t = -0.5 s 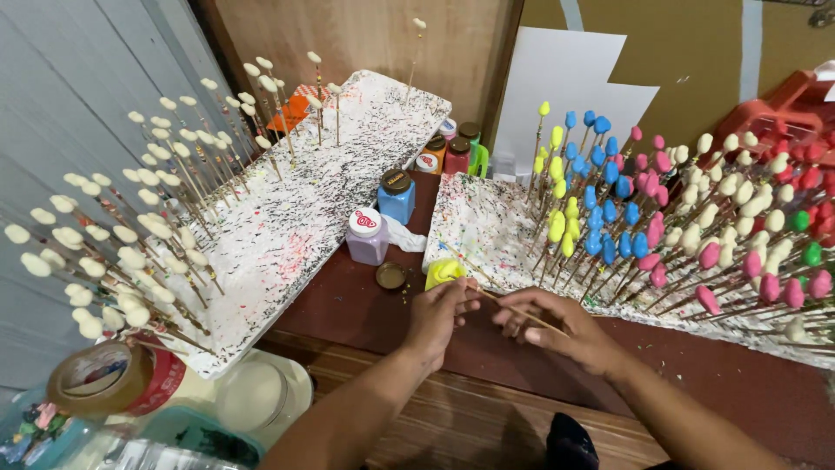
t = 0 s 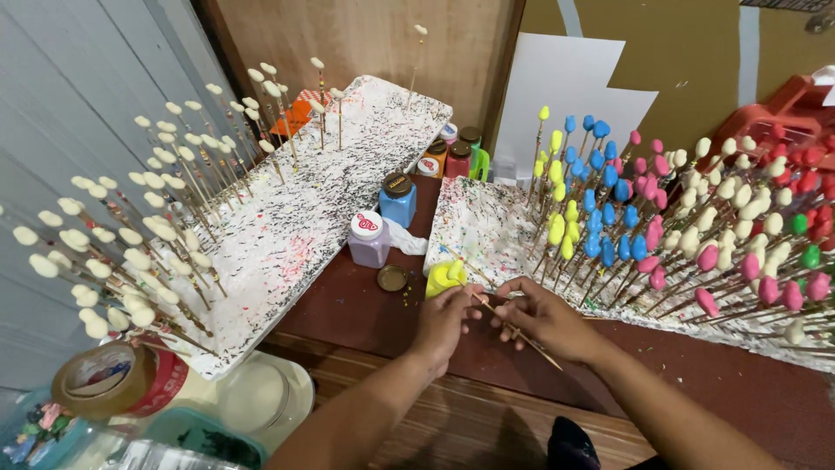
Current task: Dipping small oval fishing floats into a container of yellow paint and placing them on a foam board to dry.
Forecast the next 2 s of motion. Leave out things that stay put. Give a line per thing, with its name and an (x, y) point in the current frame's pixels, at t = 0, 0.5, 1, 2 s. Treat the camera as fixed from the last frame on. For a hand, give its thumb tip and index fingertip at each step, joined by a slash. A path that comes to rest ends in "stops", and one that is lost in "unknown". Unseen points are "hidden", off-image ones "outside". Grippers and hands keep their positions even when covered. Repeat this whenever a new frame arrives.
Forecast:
thin wooden float stick with yellow-painted tip: (511, 326) (483, 298) (468, 286) (473, 286)
left hand: (469, 290)/(481, 288) (474, 306)/(476, 300) (450, 301)/(423, 259) (452, 300)/(434, 266)
right hand: (502, 313)/(496, 294) (482, 308)/(469, 281) (486, 309)/(466, 285) (489, 302)/(469, 275)

